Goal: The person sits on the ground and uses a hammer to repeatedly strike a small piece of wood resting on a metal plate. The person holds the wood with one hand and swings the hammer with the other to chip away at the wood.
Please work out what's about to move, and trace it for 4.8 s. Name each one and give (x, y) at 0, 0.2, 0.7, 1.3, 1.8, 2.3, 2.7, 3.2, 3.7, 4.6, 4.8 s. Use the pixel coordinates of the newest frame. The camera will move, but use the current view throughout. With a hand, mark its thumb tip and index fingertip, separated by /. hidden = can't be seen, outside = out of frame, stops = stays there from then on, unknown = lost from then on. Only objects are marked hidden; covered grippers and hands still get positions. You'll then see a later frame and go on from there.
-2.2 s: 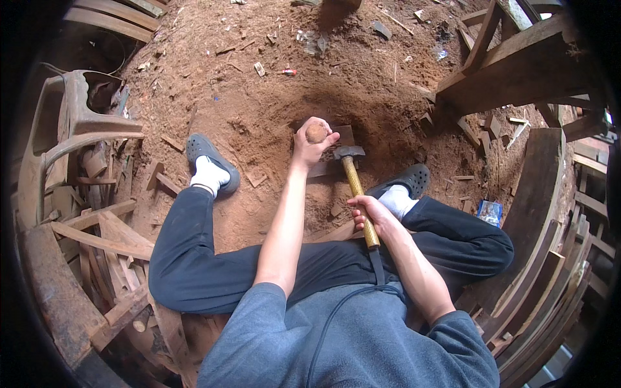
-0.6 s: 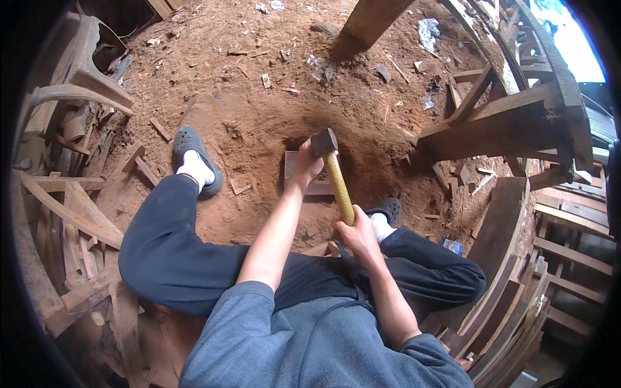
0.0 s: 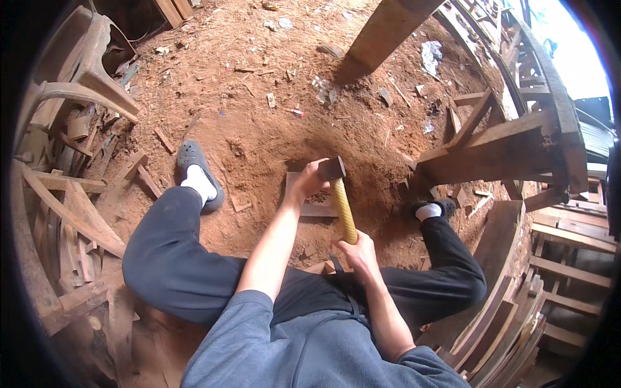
hammer with yellow handle: (342, 202) (342, 197) (409, 190) (368, 199) (367, 204) (473, 240) (483, 204) (392, 207) (345, 235) stops
chisel with round wooden handle: (321, 175) (323, 169) (329, 167) (325, 175) (336, 176) (335, 176) (336, 173) (330, 173) (331, 172) (322, 168) (317, 170)
left hand: (339, 182)/(335, 172) (336, 176)/(336, 169) (340, 175)/(333, 166) (337, 178)/(332, 172) (341, 179)/(338, 174) (341, 180)/(338, 173) (342, 178)/(338, 171) (342, 180)/(333, 172) (351, 177)/(339, 167) (339, 181)/(333, 173) (334, 182)/(327, 174)
right hand: (336, 240)/(343, 237) (334, 233)/(342, 235) (382, 233)/(389, 232) (363, 234)/(362, 231) (372, 230)/(372, 228) (406, 230)/(413, 231) (425, 229)/(432, 229) (371, 235)/(375, 236) (336, 252)/(343, 252) (330, 254)/(334, 253) (330, 254)/(333, 252)

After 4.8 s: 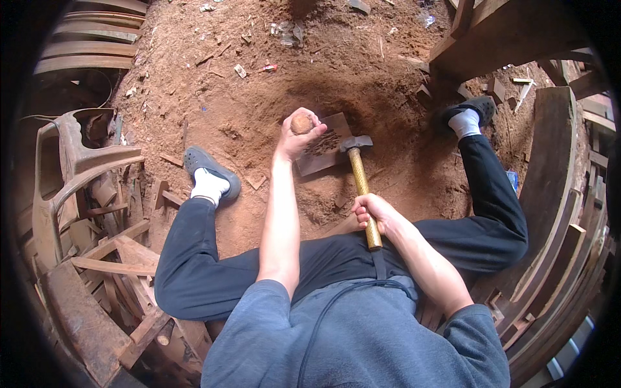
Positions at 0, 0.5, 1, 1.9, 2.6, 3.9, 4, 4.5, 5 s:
hammer with yellow handle: (361, 182) (362, 182) (362, 183) (362, 182) (363, 179) (371, 148) (393, 133) (395, 140) (536, 183)
chisel with round wooden handle: (302, 125) (309, 123) (305, 127) (299, 127) (315, 130) (326, 125) (327, 124) stops
left hand: (326, 129)/(315, 123) (333, 126)/(321, 121) (330, 128)/(319, 125) (324, 129)/(312, 125) (337, 130)/(324, 128) (336, 128)/(329, 119) stops
right hand: (353, 208)/(359, 204) (353, 206)/(356, 201) (353, 205)/(356, 200) (353, 205)/(356, 199) (356, 205)/(361, 202) (379, 196)/(382, 191) (394, 190)/(399, 184) (383, 174)/(386, 172) (432, 171)/(444, 171)

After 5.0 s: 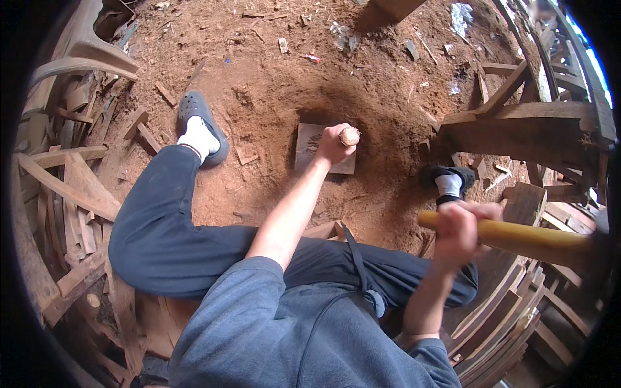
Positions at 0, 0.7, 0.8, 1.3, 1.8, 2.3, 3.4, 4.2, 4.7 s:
hammer with yellow handle: (519, 239) (397, 179) (379, 168) (372, 177) (378, 190) (391, 192) (365, 201) (351, 200) (354, 199)
chisel with round wooden handle: (349, 137) (348, 139) (343, 139) (346, 141) (344, 139) (327, 130) (342, 143) (344, 148) (352, 145)
square carved wooden board: (324, 149) (324, 149) (324, 149) (324, 149) (324, 149) (330, 143) (330, 151) (331, 146) (338, 144)
left hand: (355, 143)/(351, 135) (354, 146)/(350, 138) (354, 149)/(350, 141) (353, 145)/(351, 137) (350, 145)/(347, 136) (343, 140)/(338, 132) (361, 151)/(348, 142) (357, 157)/(353, 146) (371, 148)/(357, 157)
right hand: (450, 210)/(459, 213) (395, 203)/(395, 204) (387, 208)/(387, 204) (385, 207)/(387, 201) (361, 224)/(365, 224) (372, 220)/(378, 223) (353, 218)/(364, 218) (339, 216)/(348, 215) (341, 213)/(351, 213)

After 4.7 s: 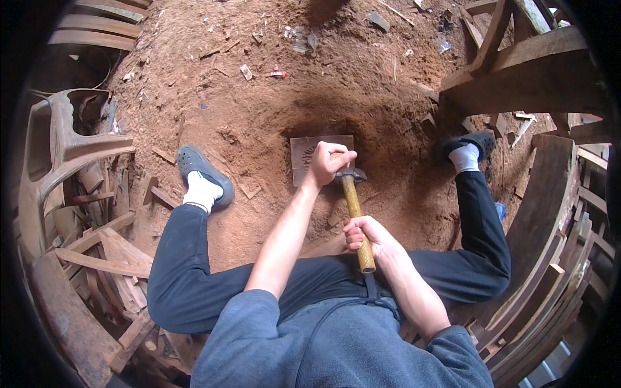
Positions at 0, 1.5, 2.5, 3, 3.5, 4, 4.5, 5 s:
hammer with yellow handle: (355, 210) (354, 208) (353, 206) (353, 205) (350, 199) (355, 192) stops
chisel with round wooden handle: (336, 157) (338, 169) (327, 153) (329, 152) (324, 158) stops
left hand: (356, 154)/(347, 167) (353, 170)/(342, 158) (343, 150)/(334, 147) (346, 147)/(334, 148) (336, 148)/(330, 151) (337, 149)/(331, 151) (335, 146)/(328, 151) (342, 163)/(333, 156)
right hand: (345, 228)/(355, 225) (341, 221)/(349, 221) (345, 209)/(345, 212) (345, 216)/(347, 210) (344, 217)/(347, 202) (355, 208)/(351, 197) stops

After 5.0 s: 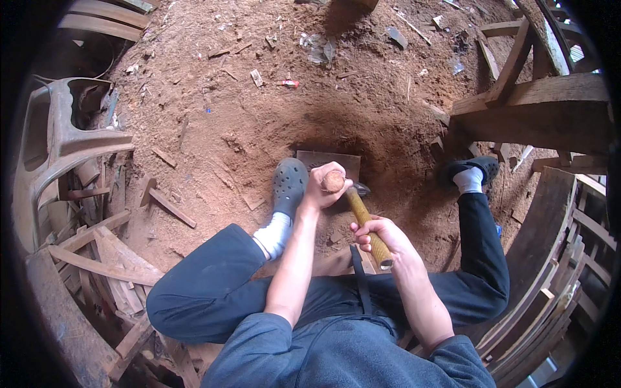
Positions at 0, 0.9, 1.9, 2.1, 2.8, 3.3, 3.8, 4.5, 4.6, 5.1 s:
hammer with yellow handle: (362, 215) (368, 217) (371, 224) (367, 224) (370, 212) stops
chisel with round wooden handle: (334, 180) (330, 184) (341, 198) (337, 179) (336, 175) (338, 186) (340, 189) stops
left hand: (351, 185)/(343, 177) (360, 172)/(336, 197) (362, 188)/(351, 190) (347, 157)/(343, 171) (350, 165)/(347, 175) (349, 159)/(346, 190) (318, 162)/(346, 180) (358, 175)/(348, 194) (352, 173)/(350, 193) (325, 163)/(347, 182)

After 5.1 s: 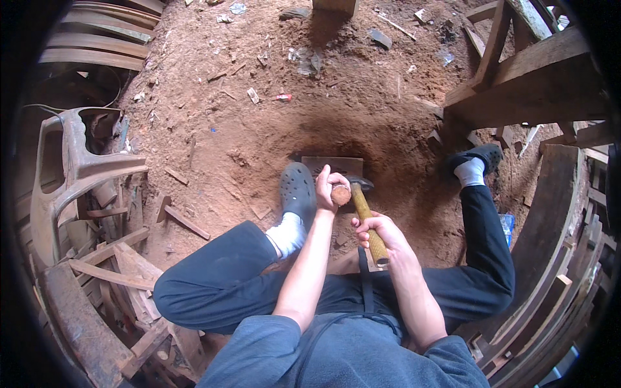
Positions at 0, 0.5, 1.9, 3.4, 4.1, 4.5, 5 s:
hammer with yellow handle: (364, 211) (366, 214) (375, 216) (373, 213) (386, 207) stops
chisel with round wooden handle: (340, 195) (338, 191) (348, 175) (302, 168) (312, 170) stops
left hand: (321, 169)/(343, 184) (361, 179)/(341, 177) (361, 168)/(352, 170) (321, 154)/(311, 159) (337, 167)/(327, 167) stops
right hand: (360, 230)/(357, 219) (362, 230)/(359, 218) (370, 220)/(364, 216) (374, 224)/(366, 217) (395, 213)/(383, 208) (389, 215)/(380, 210) (388, 216)/(378, 211)

